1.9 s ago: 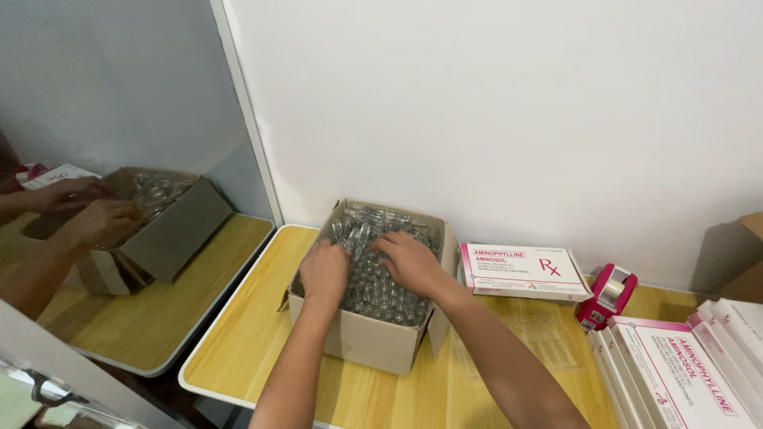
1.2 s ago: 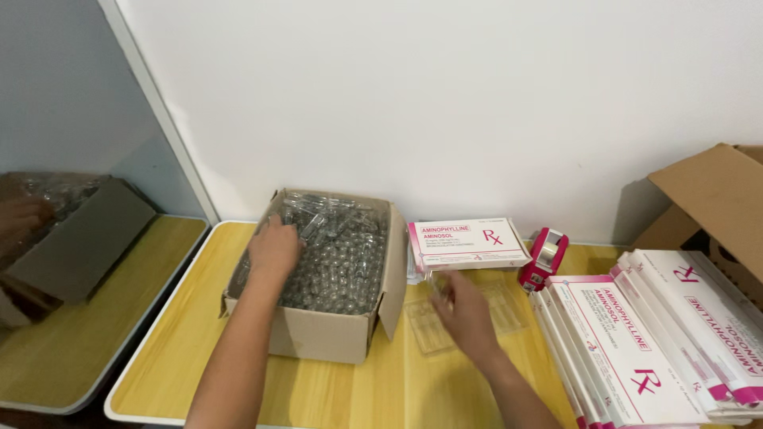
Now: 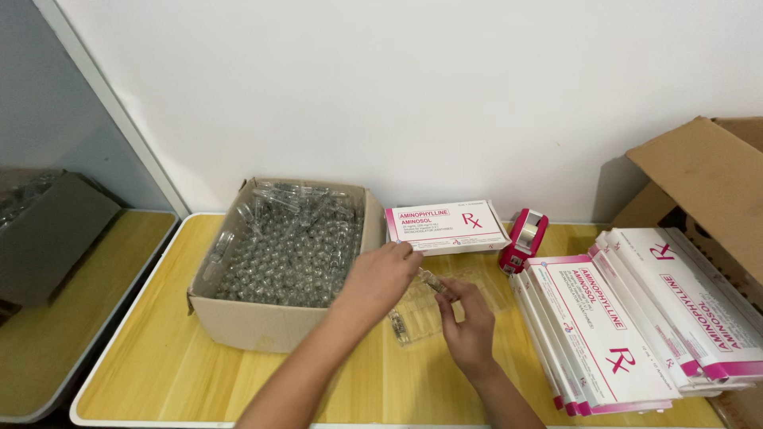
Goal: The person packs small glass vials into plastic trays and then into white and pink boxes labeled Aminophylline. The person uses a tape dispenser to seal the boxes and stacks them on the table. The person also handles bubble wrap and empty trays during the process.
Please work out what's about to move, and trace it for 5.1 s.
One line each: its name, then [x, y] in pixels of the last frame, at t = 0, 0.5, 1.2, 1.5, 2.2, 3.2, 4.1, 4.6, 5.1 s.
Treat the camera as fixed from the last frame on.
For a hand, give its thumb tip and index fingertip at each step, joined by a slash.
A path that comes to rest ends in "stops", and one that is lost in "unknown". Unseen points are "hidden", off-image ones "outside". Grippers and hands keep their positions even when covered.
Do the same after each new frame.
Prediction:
small glass vial: [435, 284] [406, 319] stops
small glass vial: hidden hidden hidden [216, 252] [318, 270] [415, 316] stops
small glass vial: hidden hidden hidden hidden hidden hidden [260, 206] [416, 295] [443, 320]
left hand: [411, 273]/[412, 260] [415, 346]/[407, 332] [345, 329]/[348, 318] [211, 270]/[204, 258] [312, 277]/[316, 268] [409, 349]/[409, 330] [251, 220]/[258, 218] [408, 289]/[414, 276] [427, 342]/[417, 315]
right hand: [439, 297]/[444, 281] [422, 341]/[411, 318] [419, 338]/[408, 326] [412, 338]/[407, 328] [421, 330]/[421, 307] [422, 337]/[421, 319] [423, 330]/[419, 317] [442, 334]/[448, 305] [445, 330]/[451, 316]

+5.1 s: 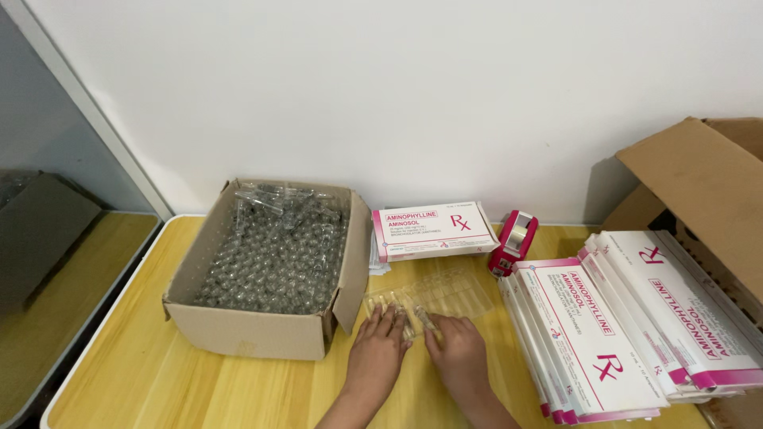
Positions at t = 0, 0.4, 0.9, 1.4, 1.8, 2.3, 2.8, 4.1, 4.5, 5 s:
small glass vial: [424, 319] [409, 317] [396, 322] stops
small glass vial: hidden hidden [237, 196] [252, 196] [417, 264] [447, 310] [422, 313] [408, 321] stops
small glass vial: hidden hidden hidden hidden hidden hidden hidden [385, 277] [447, 311] [434, 318]
left hand: [409, 342]/[399, 315] [409, 341]/[400, 313] [232, 198]/[232, 200] [234, 185]/[228, 192] [376, 265]/[368, 265] [436, 345]/[425, 317] [425, 345]/[415, 314] [357, 256]/[362, 256] [443, 336]/[413, 274] [434, 347]/[412, 294]
right hand: [426, 330]/[432, 315] [420, 330]/[420, 319] [415, 318]/[414, 300] [419, 317]/[417, 304] [424, 317]/[431, 293] [444, 304]/[448, 291] [423, 308]/[426, 303] [416, 317]/[424, 290] [449, 317]/[454, 302] [436, 322]/[439, 316]

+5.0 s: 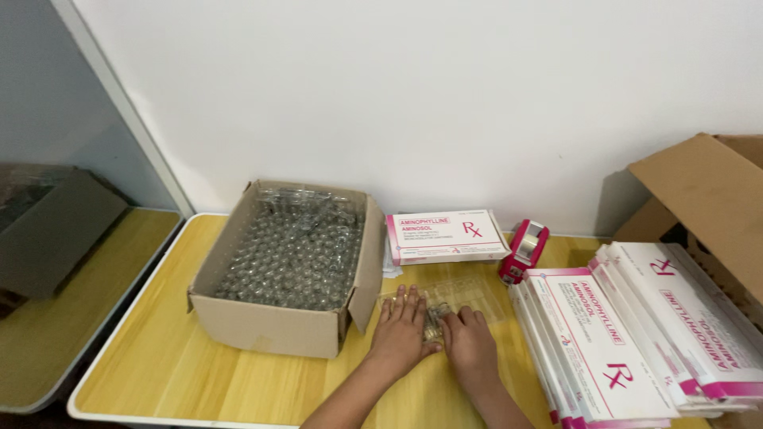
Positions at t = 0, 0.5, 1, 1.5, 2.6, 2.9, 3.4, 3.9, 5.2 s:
small glass vial: [442, 318] [423, 318] [423, 318] [423, 318] [423, 318] [423, 318] hidden hidden hidden
small glass vial: hidden [280, 192] [285, 184] [449, 315] [451, 317] [425, 323] hidden hidden hidden
small glass vial: hidden hidden hidden hidden hidden hidden [296, 193] [446, 261] [468, 319]
left hand: [441, 348]/[421, 296] [272, 195]/[275, 193] [265, 188]/[271, 181] [440, 313]/[444, 301] [456, 345]/[431, 285] [384, 255]/[372, 224] [303, 205]/[290, 206] [454, 263]/[442, 262] [468, 343]/[458, 295]
right hand: [443, 322]/[447, 317] [441, 320]/[444, 303] [442, 323]/[442, 307] [457, 333]/[463, 316] [453, 323]/[455, 315] [424, 295]/[424, 281] [397, 279]/[396, 268] [445, 284]/[458, 270] [472, 321]/[472, 311]

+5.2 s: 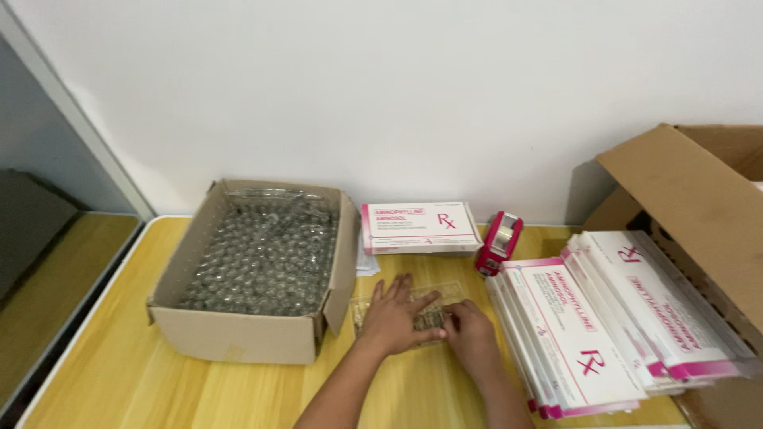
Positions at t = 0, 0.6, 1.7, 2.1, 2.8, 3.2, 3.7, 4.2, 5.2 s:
small glass vial: hidden [291, 216] [467, 309] [458, 313] [450, 318] hidden hidden hidden hidden
small glass vial: hidden hidden hidden hidden hidden hidden [295, 216] [448, 263] [456, 301]
left hand: [445, 340]/[435, 293] [461, 350]/[451, 300] [448, 344]/[416, 286] [445, 342]/[414, 285] [449, 344]/[417, 286] [441, 341]/[442, 313] [439, 335]/[449, 309] [429, 349]/[449, 320] [387, 281]/[390, 274]
right hand: [449, 318]/[449, 308] [302, 214]/[301, 202] [464, 315]/[470, 305] [457, 321]/[460, 307] [456, 331]/[454, 317] [412, 276]/[410, 262] [296, 207]/[301, 201] [447, 238]/[443, 239] [427, 284]/[423, 276]

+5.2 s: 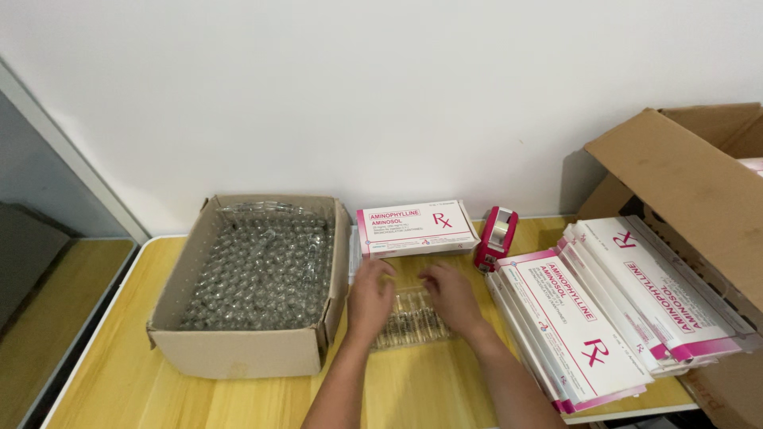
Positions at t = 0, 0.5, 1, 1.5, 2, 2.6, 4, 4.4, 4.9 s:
small glass vial: [457, 298] [463, 314] [463, 314] hidden hidden hidden hidden hidden hidden
folded paper leaflet: hidden [352, 248] [353, 257] [369, 257] [417, 281] [408, 285] [430, 323] [418, 320] [405, 321]
left hand: [386, 283]/[389, 276] [348, 257]/[350, 253] [341, 258]/[345, 252] [374, 266]/[344, 228] [389, 266]/[400, 259] [406, 281]/[405, 280] [377, 261]/[371, 252] [374, 253]/[353, 239] [373, 241]/[364, 232]
right hand: [427, 283]/[423, 275] [365, 274]/[366, 276] [366, 273]/[367, 274] [387, 265]/[387, 269] [449, 257]/[447, 261] [417, 273]/[413, 270] [418, 303]/[404, 297] [399, 325]/[396, 299] [405, 362]/[385, 314]

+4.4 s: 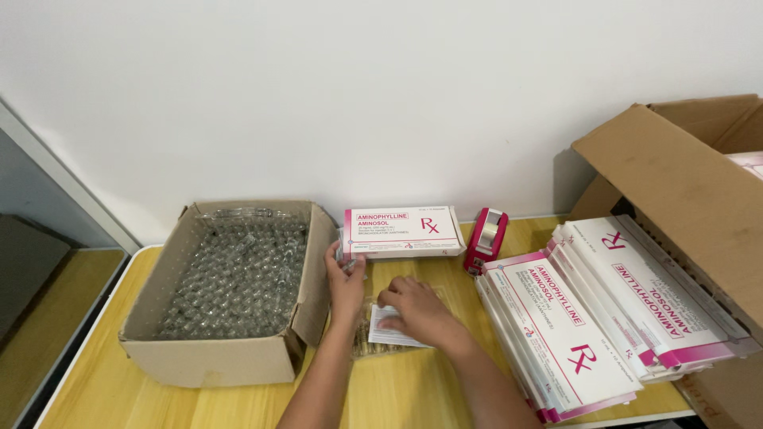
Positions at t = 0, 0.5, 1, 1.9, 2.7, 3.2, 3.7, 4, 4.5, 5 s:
folded paper leaflet: [397, 327] [387, 329] [420, 341] stops
white and pink Aminophylline box: [403, 231] [406, 232] [345, 222] [400, 332] [365, 294] [379, 296] [376, 298] [398, 298] [404, 307] [354, 333]
left hand: [361, 258]/[340, 243] [359, 246]/[349, 237] [268, 241]/[257, 226] [437, 361]/[421, 342] [391, 343]/[405, 306] [403, 347]/[421, 309] [393, 344]/[411, 297] [403, 347]/[400, 272] [433, 389]/[402, 287] [378, 402]/[334, 320]
right hand: [383, 331]/[381, 304] [390, 369]/[371, 320] [435, 252]/[438, 227] [445, 374]/[444, 356] [425, 365]/[418, 362] [435, 346]/[433, 302] [446, 354]/[440, 326] [440, 348]/[452, 347] [428, 366]/[461, 382] [416, 334]/[421, 301]

